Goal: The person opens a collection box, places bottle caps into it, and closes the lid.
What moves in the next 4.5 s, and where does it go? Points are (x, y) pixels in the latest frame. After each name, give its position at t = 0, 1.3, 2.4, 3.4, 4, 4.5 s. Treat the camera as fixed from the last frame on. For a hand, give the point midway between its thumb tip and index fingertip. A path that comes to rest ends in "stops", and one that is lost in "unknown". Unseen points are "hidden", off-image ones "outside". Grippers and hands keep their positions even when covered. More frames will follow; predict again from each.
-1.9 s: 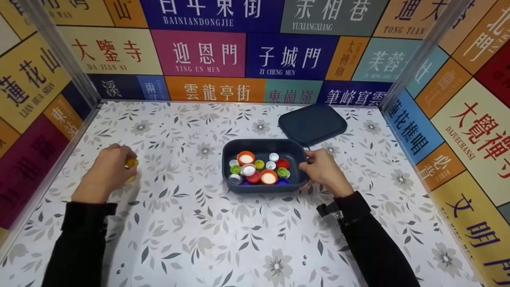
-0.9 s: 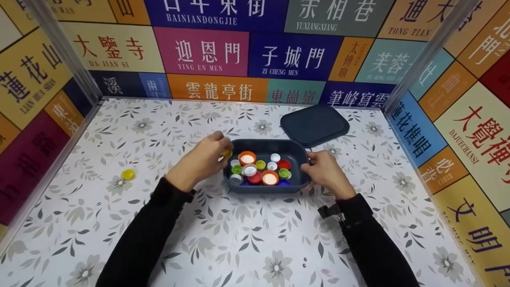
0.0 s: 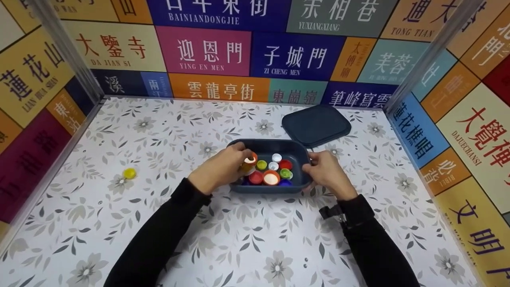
bright yellow bottle cap: (130, 173) (130, 173) (130, 173) (135, 174) (171, 154) (215, 152)
left hand: (257, 161) (222, 140) (146, 168) (142, 175) (180, 152) (223, 149)

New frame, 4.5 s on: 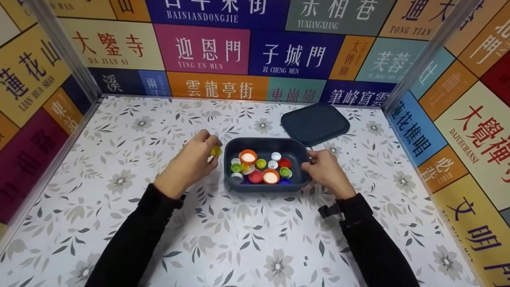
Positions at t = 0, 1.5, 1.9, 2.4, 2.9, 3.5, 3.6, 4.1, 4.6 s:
bright yellow bottle cap: (215, 151) hidden hidden (259, 167) stops
dark blue plastic box: (268, 165) (268, 165) (268, 165) (268, 165) (268, 165) (267, 166) (267, 168) (265, 172) (260, 176)
left hand: (223, 148) (271, 164) (270, 163) (265, 159) (249, 148) (232, 155) (233, 157) (231, 163) (225, 168)
right hand: (308, 154) (308, 155) (308, 155) (308, 154) (308, 154) (307, 155) (307, 155) (306, 162) (303, 168)

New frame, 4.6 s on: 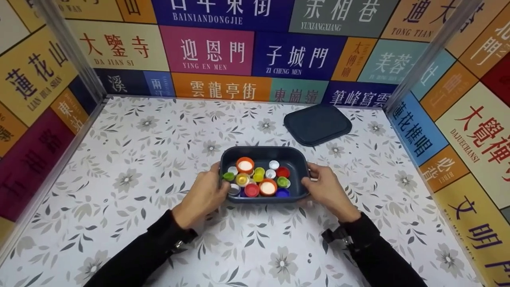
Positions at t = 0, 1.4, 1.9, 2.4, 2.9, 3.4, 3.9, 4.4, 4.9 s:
dark blue plastic box: (265, 175) (268, 169) (259, 166) (253, 164) (259, 168) stops
right hand: (306, 167) (306, 163) (300, 161) (296, 159) (298, 160) (303, 157) (314, 144) stops

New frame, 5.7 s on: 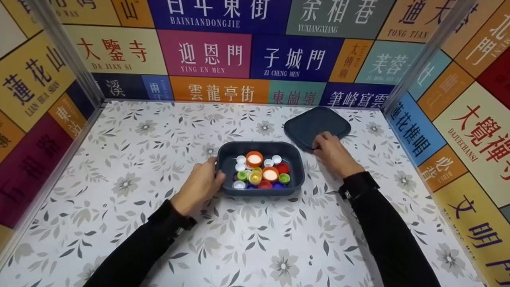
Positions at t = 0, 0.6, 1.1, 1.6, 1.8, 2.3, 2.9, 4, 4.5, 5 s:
dark blue box lid: (317, 128) (321, 128) (324, 127) (321, 126) (316, 125) (302, 121) (284, 122) (264, 129) (263, 144) (262, 155)
left hand: (226, 162) (225, 162) (225, 161) (226, 161) (225, 160) (228, 147) (240, 132) (225, 132) (229, 133) (225, 139)
right hand: (320, 146) (322, 140) (327, 135) (328, 131) (330, 129) (327, 125) (320, 131) (308, 137) (312, 131) (306, 145)

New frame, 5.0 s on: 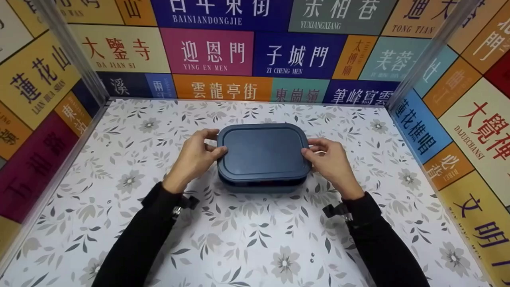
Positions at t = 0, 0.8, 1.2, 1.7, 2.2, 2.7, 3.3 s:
dark blue box lid: (264, 152) (262, 160) stops
left hand: (227, 136) (229, 146) (229, 147) (232, 145) (263, 153) (267, 155) unknown
right hand: (308, 142) (306, 154) (304, 157) (304, 153) (279, 149) (276, 153) (276, 153)

